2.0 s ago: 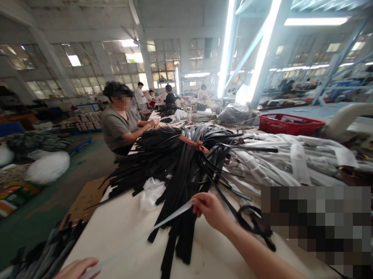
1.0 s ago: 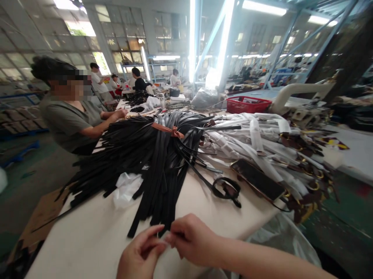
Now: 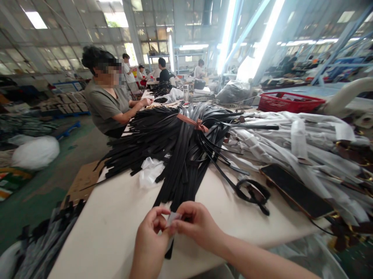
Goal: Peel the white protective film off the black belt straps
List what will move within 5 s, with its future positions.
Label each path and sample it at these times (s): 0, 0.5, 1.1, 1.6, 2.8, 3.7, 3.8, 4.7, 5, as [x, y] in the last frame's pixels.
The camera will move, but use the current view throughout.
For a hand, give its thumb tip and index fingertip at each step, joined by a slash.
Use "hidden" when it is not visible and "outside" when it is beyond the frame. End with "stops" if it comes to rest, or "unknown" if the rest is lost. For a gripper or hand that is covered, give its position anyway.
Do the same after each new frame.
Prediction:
translucent white film sleeve: [171, 222] [172, 229] [168, 243] [164, 257] [169, 238] [177, 230] [178, 230] [172, 247] [168, 260]
black belt strap: [223, 175] [223, 175] [220, 164] [196, 167] [208, 166] [202, 169] [202, 168] [193, 182] [186, 197]
left hand: [176, 225]/[167, 215] [170, 219]/[159, 204] [173, 223]/[160, 213] [172, 230]/[162, 222] [179, 220]/[164, 218] [180, 229]/[180, 208] [182, 224]/[179, 204] [181, 225]/[177, 202] [179, 222]/[173, 202]
right hand: [169, 227]/[176, 224] [173, 235]/[173, 238] [222, 173]/[224, 176] [198, 183]/[198, 189] [195, 185]/[194, 187] [189, 192]/[189, 193] [188, 193]/[188, 194] [187, 188]/[184, 199] [181, 197]/[183, 211]

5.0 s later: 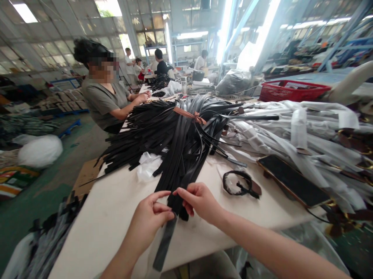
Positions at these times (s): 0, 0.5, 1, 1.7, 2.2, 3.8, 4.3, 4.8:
translucent white film sleeve: [163, 248] [158, 252] [152, 249] [151, 228] [166, 200] hidden hidden hidden
black belt strap: [182, 190] [179, 201] [172, 210] [166, 198] [171, 189] hidden hidden hidden
left hand: [174, 213]/[170, 194] [171, 212]/[166, 207] [159, 226]/[162, 246] [159, 203]/[159, 223] [170, 181]/[171, 197] unknown
right hand: [175, 190]/[178, 203] [167, 210]/[174, 226] [158, 221]/[174, 236] [175, 169]/[175, 177] [171, 177]/[168, 181] unknown

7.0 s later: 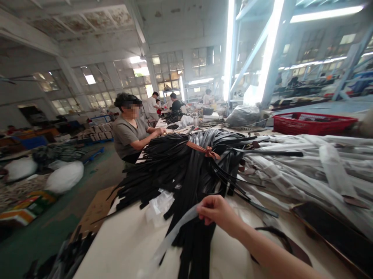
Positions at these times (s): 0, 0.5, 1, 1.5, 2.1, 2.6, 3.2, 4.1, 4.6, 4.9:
translucent white film sleeve: [170, 236] [195, 242] [188, 232] [178, 227] [188, 231] [182, 234] [177, 235] [185, 236] [187, 246] [188, 248]
black belt strap: hidden hidden hidden hidden hidden [229, 182] [226, 178] [218, 192] [215, 186] [213, 189]
right hand: [195, 209]/[199, 216] [196, 235]/[204, 240] [195, 222]/[199, 229] [197, 209]/[199, 215] [185, 229]/[190, 231] [242, 195]/[239, 194] [238, 193]/[235, 184] [212, 197]/[215, 203] [209, 197]/[209, 197] [206, 201]/[207, 200]

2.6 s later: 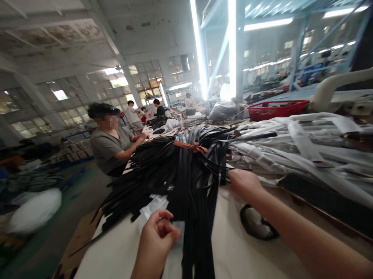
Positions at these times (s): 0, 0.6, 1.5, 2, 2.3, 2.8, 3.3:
translucent white film sleeve: [177, 236] [173, 239] [181, 237] [185, 248] [186, 250] [194, 248] [191, 243]
black belt strap: [219, 172] [215, 169] [208, 182] [203, 176] [203, 180] [195, 199] [192, 207]
left hand: [178, 229]/[170, 218] [177, 226]/[175, 227] [184, 233]/[180, 217] [189, 240]/[186, 221] [189, 241]/[187, 221] [194, 245]/[188, 227] [193, 236]/[182, 222]
right hand: [231, 181]/[229, 181] [228, 180]/[225, 173] [203, 188]/[207, 195] [198, 188]/[200, 188] [196, 192]/[198, 192] [189, 214]/[193, 220] [185, 220]/[195, 231]

